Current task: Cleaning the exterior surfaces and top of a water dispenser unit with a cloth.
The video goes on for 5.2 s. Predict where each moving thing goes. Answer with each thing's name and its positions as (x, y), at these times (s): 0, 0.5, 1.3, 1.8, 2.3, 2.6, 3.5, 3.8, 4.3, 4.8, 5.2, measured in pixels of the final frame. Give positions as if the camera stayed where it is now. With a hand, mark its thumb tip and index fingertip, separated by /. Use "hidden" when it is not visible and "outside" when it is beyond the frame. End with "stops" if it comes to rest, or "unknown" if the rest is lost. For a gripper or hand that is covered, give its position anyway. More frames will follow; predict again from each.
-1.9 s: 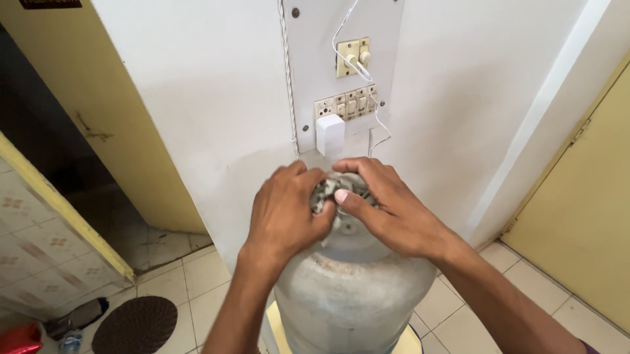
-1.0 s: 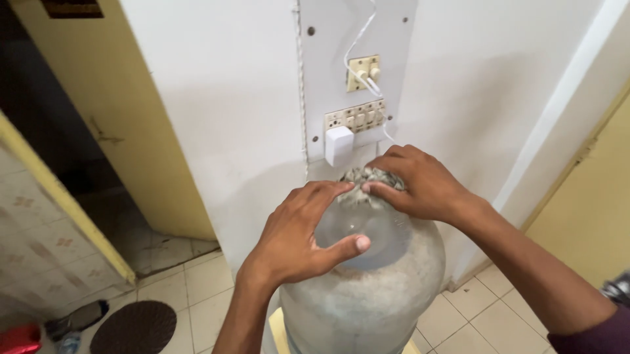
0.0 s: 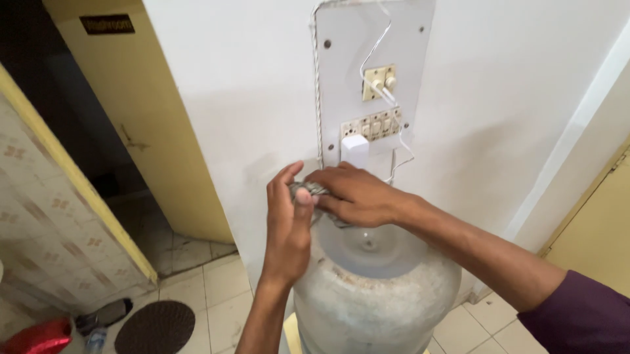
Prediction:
crumpled grey-white cloth: (315, 197) (347, 272) (329, 195) (421, 249) (331, 213) (393, 217) (382, 182) (331, 229) (344, 200) (381, 209) (319, 215)
left hand: (316, 196)/(306, 161) (291, 190)/(341, 201) (309, 205)/(330, 186) (320, 210)/(333, 192) (323, 207)/(319, 174) (340, 218)/(332, 198) (343, 233)/(328, 197) (326, 216)/(309, 180) (337, 223)/(324, 196) (331, 222)/(325, 203) (305, 226)/(310, 184)
right hand: (318, 198)/(314, 186) (358, 298)/(345, 276) (329, 207)/(325, 191) (417, 268)/(410, 261) (327, 220)/(324, 209) (396, 236)/(381, 223) (395, 205)/(381, 184) (334, 252)/(323, 225) (352, 220)/(339, 196) (378, 233)/(363, 216) (329, 223)/(317, 208)

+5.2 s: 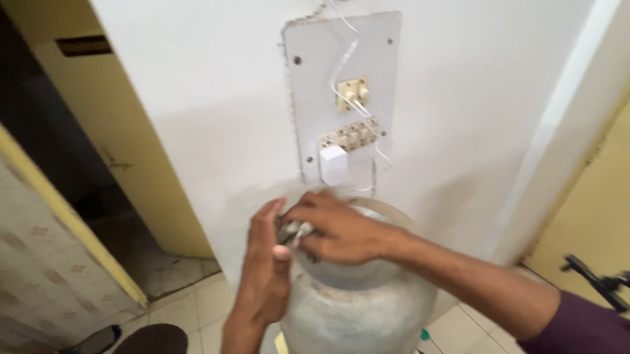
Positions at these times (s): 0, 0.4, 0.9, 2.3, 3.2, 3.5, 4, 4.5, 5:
crumpled grey-white cloth: (294, 231) (374, 264) (289, 253) (358, 230) (331, 249) (349, 227) (330, 247) (329, 231) (331, 243)
left hand: (276, 247)/(284, 201) (270, 242)/(298, 220) (264, 250)/(268, 196) (296, 250)/(308, 232) (318, 251)/(318, 227) (351, 249)/(366, 215) (330, 259)/(320, 248) (322, 235)/(314, 225) (323, 261)/(308, 246)
right hand: (304, 239)/(293, 224) (401, 288)/(376, 288) (324, 281)/(290, 249) (387, 253)/(383, 256) (389, 177)/(347, 195) (380, 178)/(344, 200) (361, 195)/(345, 191) (357, 199)/(346, 208) (355, 197)/(344, 205)

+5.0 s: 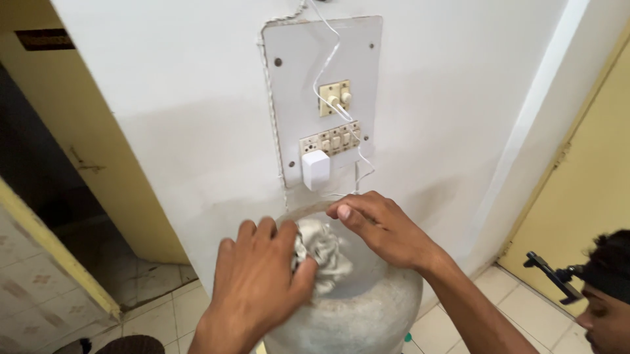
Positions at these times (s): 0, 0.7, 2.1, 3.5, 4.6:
crumpled grey-white cloth: (319, 253) (342, 263) (339, 256) (323, 238) (304, 239)
left hand: (311, 271)/(296, 257) (334, 279)/(340, 254) (357, 303)/(322, 205) (327, 281)/(313, 211) (295, 243)/(290, 191)
right hand: (343, 207)/(332, 214) (349, 206)/(333, 216) (351, 264)/(337, 237) (341, 250)/(314, 216) (304, 238)/(282, 214)

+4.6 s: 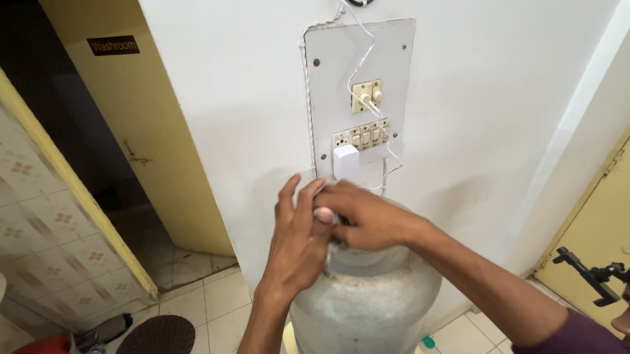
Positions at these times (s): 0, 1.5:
crumpled grey-white cloth: (337, 224) (351, 224)
left hand: (332, 219)/(325, 180) (316, 219)/(333, 211)
right hand: (336, 223)/(317, 201) (364, 216)/(352, 193)

